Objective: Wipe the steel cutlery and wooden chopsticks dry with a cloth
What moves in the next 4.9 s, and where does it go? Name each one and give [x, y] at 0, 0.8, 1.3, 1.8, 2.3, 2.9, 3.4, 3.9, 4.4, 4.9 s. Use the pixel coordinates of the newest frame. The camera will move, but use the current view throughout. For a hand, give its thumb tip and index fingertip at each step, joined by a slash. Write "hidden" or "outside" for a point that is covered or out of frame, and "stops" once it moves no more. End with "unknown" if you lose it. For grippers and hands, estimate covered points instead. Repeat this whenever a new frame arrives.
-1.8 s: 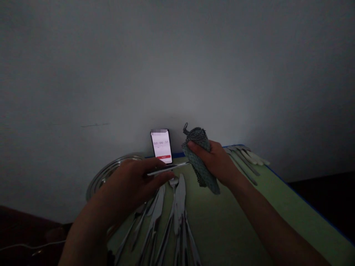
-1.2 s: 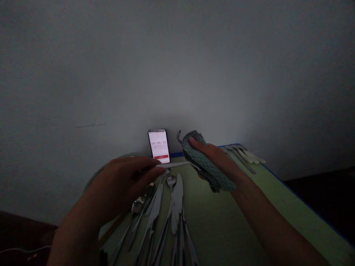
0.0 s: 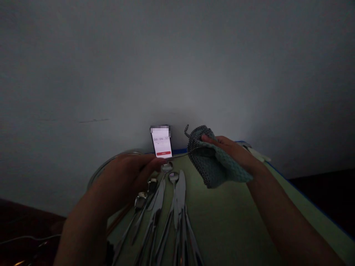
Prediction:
grey-green cloth: [212, 159] [191, 164] [193, 161] [194, 176] [197, 177] [203, 178] [207, 176] [195, 160] [194, 153] [200, 170]
steel spoon: [175, 157] [165, 163] [166, 164] [165, 169] [170, 174] [170, 177] [169, 174] [165, 163] [163, 158] [167, 166]
left hand: [161, 162]/[156, 174] [156, 166]/[147, 185] [157, 165]/[146, 183] [161, 169]/[149, 187] [170, 170]/[161, 188] [166, 171]/[156, 190] [159, 172]/[152, 187] unknown
right hand: [202, 137]/[196, 151] [180, 161]/[181, 160] [183, 155]/[185, 162] [182, 175]/[180, 176] [179, 176]/[185, 179] [190, 179]/[185, 179] [200, 175]/[187, 169] [184, 151]/[188, 159] [184, 146]/[182, 148] [191, 165]/[189, 168]

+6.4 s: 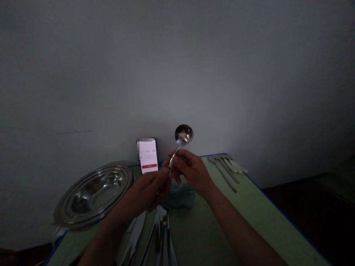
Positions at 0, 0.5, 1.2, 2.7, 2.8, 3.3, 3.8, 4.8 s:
grey-green cloth: [180, 197] [180, 197] [180, 197] [169, 196] [172, 192] [169, 188] stops
steel spoon: [172, 159] [228, 163] [230, 166] [226, 171] stops
steel spoon: [155, 225] [155, 225] [155, 225] [155, 225] [155, 225] [155, 225] [152, 218] [134, 217]
left hand: [169, 170]/[170, 191] [196, 196]/[197, 198] [215, 176]/[209, 166] [146, 209]/[141, 217] [137, 223]/[134, 230] [162, 212]/[151, 219] [159, 209]/[155, 211] [149, 204]/[139, 218]
right hand: [174, 158]/[169, 157] [226, 164]/[230, 171] [227, 160]/[226, 160] [172, 199]/[172, 184] [165, 207]/[165, 185] [174, 194]/[173, 181] [176, 190]/[176, 178] [176, 189]/[175, 180]

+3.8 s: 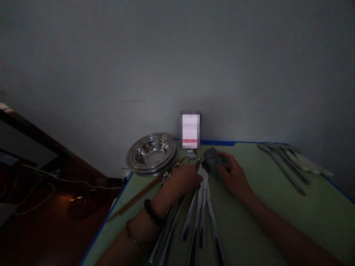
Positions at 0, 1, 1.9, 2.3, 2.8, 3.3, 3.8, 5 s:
grey-green cloth: [214, 160] [213, 159] [213, 159] [214, 160] [217, 160] [217, 162] [218, 167] [255, 126]
steel spoon: [191, 182] [181, 175] [182, 186] [183, 183] [186, 181] [186, 183] [183, 178] [199, 154]
left hand: [197, 177]/[193, 178] [192, 169]/[182, 178] [187, 179]/[178, 188] [188, 178]/[182, 185] [192, 176]/[185, 183] [188, 177]/[184, 183] [189, 173]/[184, 179] [205, 155]/[200, 165]
right hand: [217, 165]/[217, 155] [217, 164]/[215, 156] [215, 163]/[214, 158] [216, 162]/[214, 157] [218, 159]/[215, 156] [218, 160]/[214, 158] [223, 156]/[220, 159] [253, 128]/[247, 129]

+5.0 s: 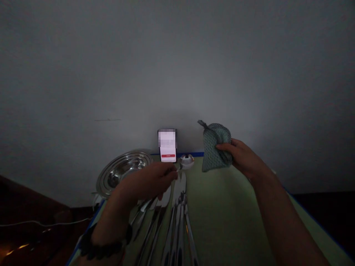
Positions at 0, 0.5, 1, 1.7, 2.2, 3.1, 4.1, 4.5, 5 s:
grey-green cloth: [215, 147] [206, 160] [199, 176] [214, 198] [214, 197] [223, 200] [205, 186] [198, 173] [205, 164]
steel spoon: [172, 175] [173, 170] [176, 175] [181, 188] [181, 187] [183, 186] [180, 180] [181, 173] [177, 163]
left hand: [179, 175]/[175, 184] [177, 174]/[173, 181] [180, 185]/[177, 193] [179, 189]/[169, 202] [179, 188]/[172, 199] [181, 189]/[171, 202] [178, 179]/[172, 192] [181, 173]/[176, 186] [174, 166]/[170, 177]
right hand: [216, 147]/[213, 147] [203, 154]/[194, 150] [191, 168]/[189, 171] [212, 191]/[202, 196] [210, 198]/[199, 189] [211, 188]/[201, 186] [203, 211]/[191, 159] [199, 186]/[193, 157] [204, 161]/[204, 145]

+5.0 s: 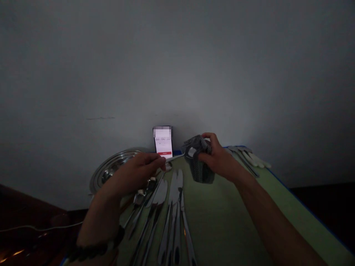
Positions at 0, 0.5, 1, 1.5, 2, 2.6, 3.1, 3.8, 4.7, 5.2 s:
grey-green cloth: [199, 159] [201, 160] [186, 173] [182, 176] [183, 179] [180, 180] [179, 169] [187, 154] [196, 171] [193, 167]
steel spoon: [170, 159] [166, 161] [167, 158] [167, 160] [166, 161] [162, 161] [157, 161] [160, 166] [168, 169] [170, 165]
left hand: [166, 161]/[163, 172] [160, 164]/[156, 176] [164, 159]/[161, 172] [165, 162]/[160, 175] [164, 163]/[158, 176] [158, 163]/[154, 176] [155, 163]/[150, 173] [158, 167]/[151, 180] [166, 172]/[159, 184] [161, 168]/[156, 178]
right hand: [198, 155]/[198, 140] [207, 136]/[200, 142] [188, 146]/[182, 152] [179, 161]/[180, 157] [179, 168]/[177, 160] [185, 160]/[181, 157] [188, 159]/[186, 156] [189, 153]/[184, 148] [187, 160]/[186, 166] [189, 152]/[184, 154]

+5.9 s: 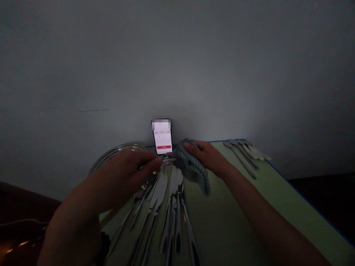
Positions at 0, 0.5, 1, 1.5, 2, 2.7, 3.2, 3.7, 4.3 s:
grey-green cloth: [191, 165] [197, 157] [194, 159] [191, 155] [194, 156] [205, 138] [202, 136] [199, 139] [196, 147]
steel spoon: [166, 161] [172, 151] [167, 164] [165, 154] [167, 152] [191, 161] [189, 165] [183, 166] [194, 148]
left hand: [163, 164]/[158, 176] [163, 157]/[158, 171] [161, 168]/[158, 178] [161, 156]/[156, 170] [166, 152]/[159, 167] [194, 171]/[192, 172] [190, 177]/[181, 190] [187, 181]/[178, 197] [184, 175]/[175, 175]
right hand: [183, 147]/[181, 154] [207, 131]/[199, 139] [189, 136]/[187, 147] [188, 149]/[183, 149] [187, 140]/[189, 152] [207, 124]/[200, 126] [210, 122]/[202, 124] [204, 126]/[200, 127] [197, 129]/[192, 135]

